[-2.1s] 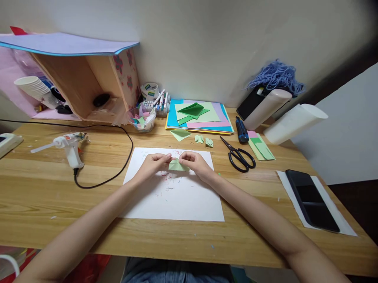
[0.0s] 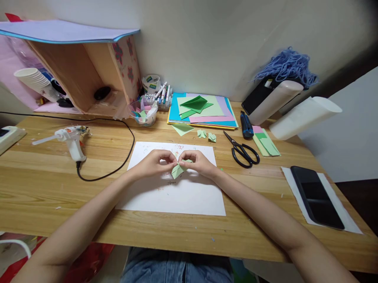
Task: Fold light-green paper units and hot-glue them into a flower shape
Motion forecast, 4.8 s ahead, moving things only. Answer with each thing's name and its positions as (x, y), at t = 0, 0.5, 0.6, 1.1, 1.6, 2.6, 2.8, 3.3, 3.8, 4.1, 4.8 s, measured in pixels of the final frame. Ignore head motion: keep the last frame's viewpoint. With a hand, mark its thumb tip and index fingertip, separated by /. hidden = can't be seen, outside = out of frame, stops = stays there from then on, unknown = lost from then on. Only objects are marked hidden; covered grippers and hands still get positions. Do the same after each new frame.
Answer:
small light-green folded paper unit: (178, 169) (181, 163) (181, 163) (179, 162) (177, 157) (178, 165) (179, 164) (177, 162) (177, 163) (177, 164) (177, 167)
left hand: (178, 165)/(178, 168) (180, 161)/(176, 163) (180, 162)/(176, 164) (176, 157)/(176, 161) (175, 153)/(175, 156) (179, 155)/(175, 161) (177, 153)/(174, 160) (179, 155)/(176, 156) (178, 155)/(176, 158) (178, 157)/(176, 159) (179, 158)/(177, 162)
right hand: (180, 164)/(180, 165) (180, 158)/(180, 158) (179, 159)/(180, 159) (180, 158)/(180, 156) (183, 152)/(184, 153) (182, 157)/(177, 155) (184, 157)/(176, 155) (182, 155)/(179, 154) (180, 155)/(181, 158) (181, 155)/(182, 158) (180, 157)/(182, 160)

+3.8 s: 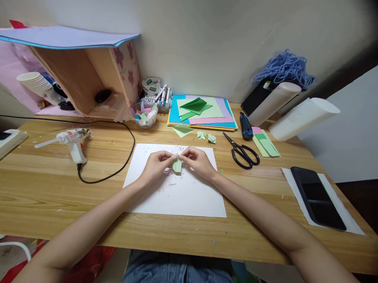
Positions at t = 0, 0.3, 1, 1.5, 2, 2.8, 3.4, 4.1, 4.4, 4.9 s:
small light-green folded paper unit: (177, 164) (178, 165) (177, 168) (175, 155) (176, 156) (176, 160) (176, 158) (177, 160) (178, 161) (179, 162)
left hand: (179, 157)/(176, 159) (179, 159)/(177, 160) (179, 160)/(178, 164) (174, 153)/(171, 152) (180, 158)/(177, 162) (181, 159)/(180, 161) (179, 159)/(180, 158) (179, 158)/(180, 163) (179, 159)/(181, 164) (182, 160)/(182, 167)
right hand: (180, 157)/(181, 159) (182, 156)/(182, 159) (180, 159)/(182, 162) (180, 158)/(182, 159) (181, 157)/(180, 154) (182, 161)/(174, 155) (180, 158)/(179, 158) (180, 157)/(183, 160) stops

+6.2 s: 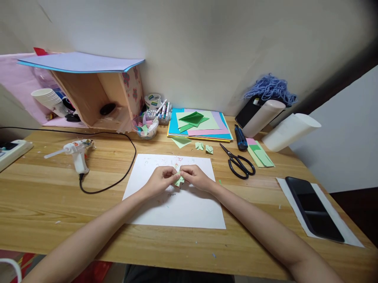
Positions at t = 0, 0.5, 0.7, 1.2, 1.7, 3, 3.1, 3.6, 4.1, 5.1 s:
small light-green folded paper unit: (179, 179) (176, 173) (176, 172) (196, 147) stops
light-green creased paper sheet: (181, 142) (181, 142) (181, 142) (181, 142) (167, 148) (176, 160) (175, 162) (174, 165) (174, 166) (176, 170)
left hand: (184, 176)/(179, 182) (180, 171)/(176, 177) (178, 168)/(175, 174) (168, 159)/(170, 156) (164, 154)/(167, 152) (175, 163)/(177, 162) (178, 167)/(176, 163) (177, 165)/(174, 168) (176, 164)/(173, 169) (175, 166)/(174, 172)
right hand: (179, 173)/(187, 179) (178, 173)/(181, 178) (178, 172)/(181, 176) (199, 146)/(200, 147) (180, 152)/(169, 144) (183, 162)/(187, 166) (182, 163)/(187, 167) (182, 164)/(186, 160) (180, 164)/(182, 163) (179, 166)/(180, 167)

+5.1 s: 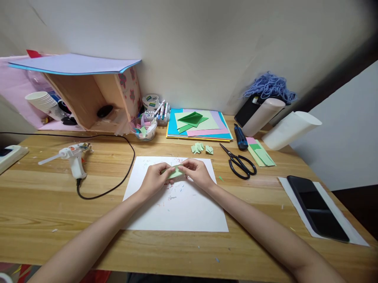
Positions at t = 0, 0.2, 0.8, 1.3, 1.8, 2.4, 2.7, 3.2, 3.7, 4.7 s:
light-green creased paper sheet: (176, 173) (179, 171) (178, 171) (175, 168) (175, 171) (172, 170) (172, 169) (175, 165) (180, 168) (176, 163)
left hand: (175, 168)/(174, 175) (174, 170)/(175, 177) (174, 170)/(174, 174) (173, 167)/(172, 172) (175, 168)/(173, 174) (180, 174)/(172, 168) (178, 174)/(174, 162) (174, 171)/(169, 162) (177, 174)/(174, 163) (171, 162)/(170, 160)
right hand: (179, 169)/(180, 169) (176, 175)/(180, 175) (177, 178)/(177, 179) (180, 171)/(176, 177) (180, 170)/(181, 171) (177, 170)/(183, 171) (177, 168)/(183, 170) (180, 165)/(184, 167) (178, 173)/(181, 174) (182, 164)/(183, 167)

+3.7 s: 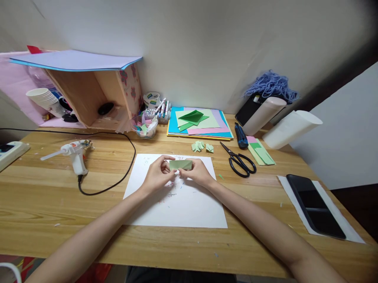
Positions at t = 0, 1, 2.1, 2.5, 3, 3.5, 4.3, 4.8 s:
light-green creased paper sheet: (180, 165) (176, 160) (171, 164) (175, 168) (178, 168) (178, 168) (178, 164) (177, 164)
left hand: (177, 171)/(175, 160) (171, 159)/(171, 157) (173, 164)/(172, 165) (176, 164)/(179, 173) (177, 166)/(176, 173) (175, 166)/(176, 171) (173, 164)/(176, 166) (173, 164)/(176, 166)
right hand: (179, 170)/(182, 171) (183, 162)/(183, 164) (182, 171)/(176, 169) (182, 165)/(185, 168) (182, 166)/(184, 166) (182, 164)/(184, 161) (178, 170)/(179, 165) (176, 169)/(174, 172)

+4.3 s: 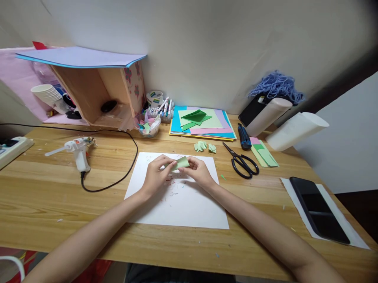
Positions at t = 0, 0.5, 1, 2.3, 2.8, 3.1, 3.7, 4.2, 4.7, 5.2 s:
left hand: (176, 163)/(179, 166) (175, 163)/(179, 165) (175, 162)/(178, 165) (179, 171)/(177, 177) (168, 164)/(169, 165) (171, 159)/(171, 164) (173, 160)/(177, 161) (177, 170)/(176, 160) (175, 168)/(175, 173) (173, 166)/(168, 168)
right hand: (180, 169)/(181, 165) (179, 169)/(177, 171) (179, 168)/(177, 170) (182, 165)/(187, 169) (185, 160)/(191, 165) (188, 159)/(191, 162) (181, 169)/(188, 171) (184, 165)/(180, 165) (181, 169)/(182, 169) (183, 166)/(186, 168)

